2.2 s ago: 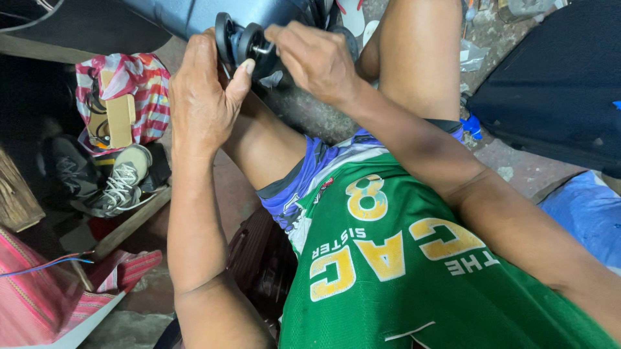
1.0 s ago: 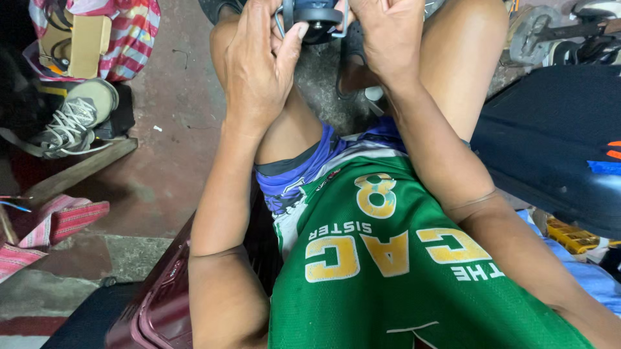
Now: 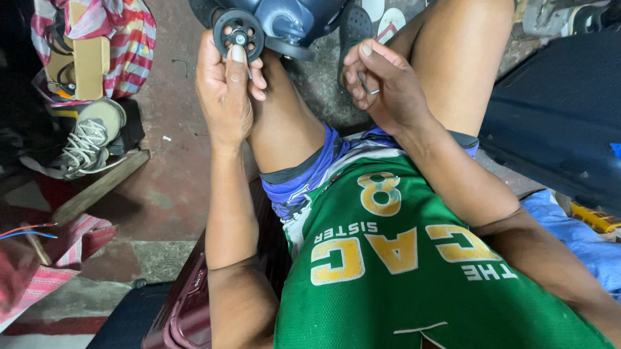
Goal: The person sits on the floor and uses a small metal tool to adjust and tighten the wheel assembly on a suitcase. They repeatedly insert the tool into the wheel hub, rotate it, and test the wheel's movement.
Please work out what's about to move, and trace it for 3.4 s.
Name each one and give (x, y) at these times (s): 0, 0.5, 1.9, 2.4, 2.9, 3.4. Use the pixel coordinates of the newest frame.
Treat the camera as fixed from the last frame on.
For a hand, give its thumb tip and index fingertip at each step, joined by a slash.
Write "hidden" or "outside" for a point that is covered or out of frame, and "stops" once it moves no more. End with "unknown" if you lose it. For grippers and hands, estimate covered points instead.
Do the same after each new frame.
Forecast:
black spoked suitcase wheel: (238, 36) (297, 79) (425, 115) (399, 110) (405, 119) hidden
small metal washer: hidden hidden (407, 68) (407, 66) (403, 79) (422, 104)
left hand: (237, 48)/(244, 42) (289, 90)/(294, 79) (397, 70)/(409, 66) (397, 73)/(408, 67) (396, 84)/(405, 73) (414, 109)/(419, 94)
right hand: (367, 47)/(353, 63) (369, 64)/(347, 49) (440, 105)/(436, 108) (401, 93)/(401, 86) (402, 100)/(407, 100) (431, 109)/(434, 105)

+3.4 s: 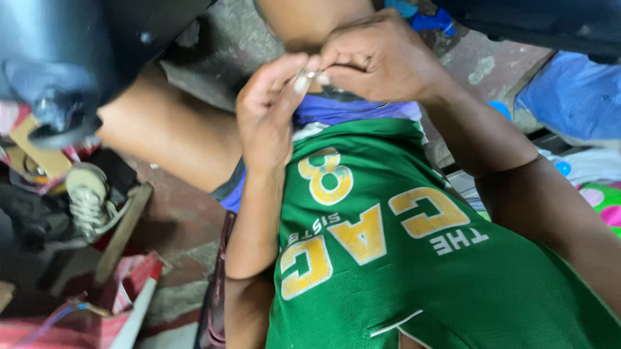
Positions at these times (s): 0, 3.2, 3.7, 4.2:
left hand: (304, 84)/(301, 63) (371, 33)/(388, 4) (372, 48)/(385, 29) (374, 43)/(381, 23)

